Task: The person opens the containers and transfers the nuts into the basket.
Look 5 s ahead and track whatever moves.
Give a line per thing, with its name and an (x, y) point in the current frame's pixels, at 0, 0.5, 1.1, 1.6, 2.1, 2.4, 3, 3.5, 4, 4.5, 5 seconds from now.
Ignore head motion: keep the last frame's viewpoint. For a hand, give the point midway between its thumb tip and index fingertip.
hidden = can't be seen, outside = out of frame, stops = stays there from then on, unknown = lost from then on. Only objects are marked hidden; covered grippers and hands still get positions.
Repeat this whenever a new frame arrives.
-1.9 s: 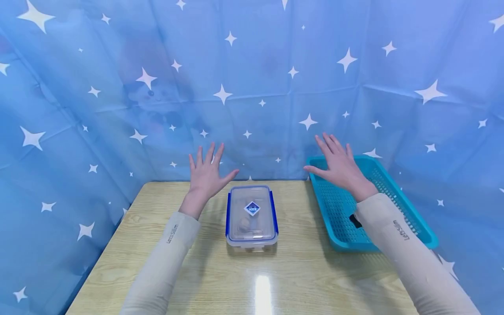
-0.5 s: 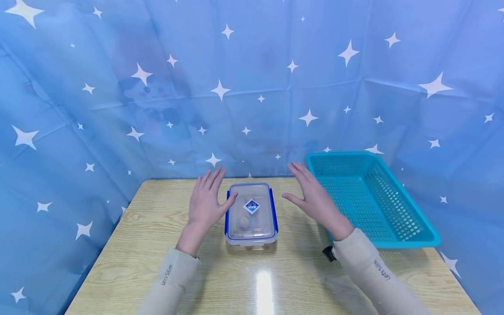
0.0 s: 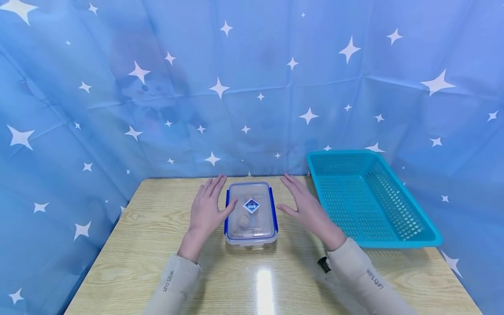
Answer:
left hand: (236, 188) (238, 196) (242, 203) (239, 206) (236, 209) (235, 210) (233, 211) (232, 211) (233, 209) stops
right hand: (286, 192) (281, 202) (279, 209) (278, 211) (278, 211) (279, 210) stops

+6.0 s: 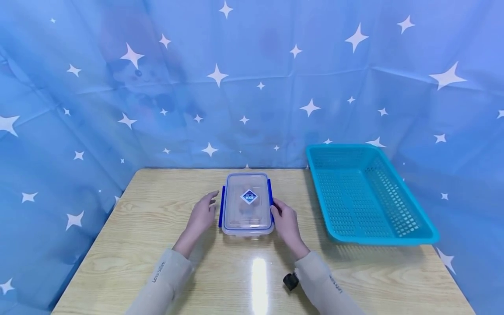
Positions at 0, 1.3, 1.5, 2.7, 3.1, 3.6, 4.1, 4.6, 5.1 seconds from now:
left hand: (223, 198) (234, 201) stops

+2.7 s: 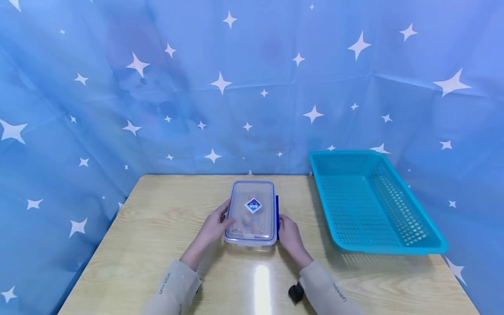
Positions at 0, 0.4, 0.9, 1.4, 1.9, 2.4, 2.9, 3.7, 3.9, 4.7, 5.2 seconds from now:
clear plastic lid with blue seal: (252, 211) (252, 211) (252, 211) (255, 209) (255, 208) (255, 208) (255, 205) (253, 194) (253, 190) (257, 179) (257, 179)
left hand: (237, 206) (238, 207) (238, 207) (240, 207) (240, 206) (241, 207) (239, 204) (234, 193) (234, 190) (235, 182) (230, 181)

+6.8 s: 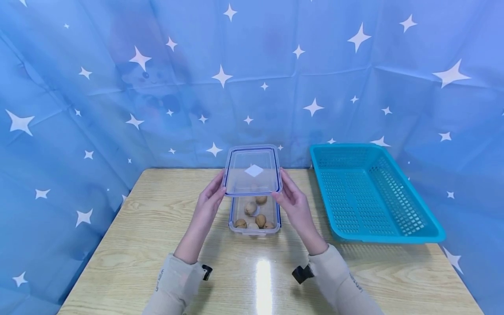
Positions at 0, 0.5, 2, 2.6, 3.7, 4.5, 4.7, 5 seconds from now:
clear plastic lid with blue seal: (253, 171) (243, 171) (192, 203) (191, 210) stops
left hand: (230, 179) (224, 183) (174, 215) (177, 223) (204, 197) (237, 205) (241, 210) (243, 212)
right hand: (284, 180) (274, 185) (214, 216) (210, 221) (224, 201) (250, 192) (251, 193) (252, 198)

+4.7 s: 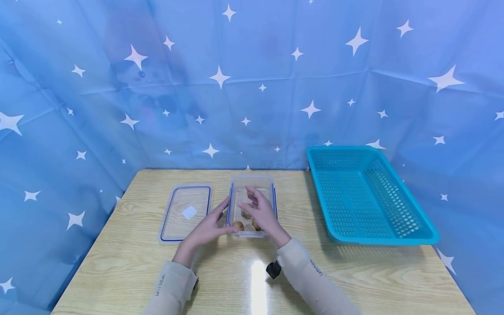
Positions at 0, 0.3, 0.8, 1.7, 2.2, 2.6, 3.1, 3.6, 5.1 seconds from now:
walnut: (245, 214) (245, 214) (240, 212) (239, 215) (241, 207) (245, 194) (258, 181) (275, 167) (327, 149)
right hand: (249, 194) (250, 199) (246, 210) (246, 216) (247, 207) (252, 195) (264, 180) (284, 167) (335, 147)

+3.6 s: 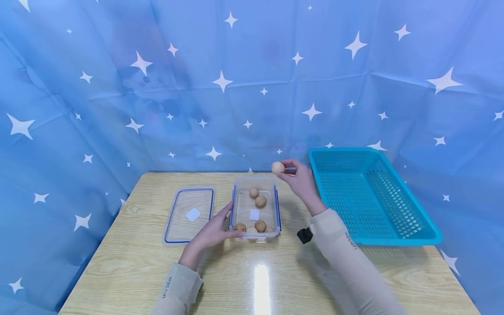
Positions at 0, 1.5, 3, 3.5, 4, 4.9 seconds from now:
walnut: (277, 168) (328, 150) (331, 181) stops
right hand: (286, 168) (336, 149) (339, 180) (339, 182) (342, 176) (333, 164)

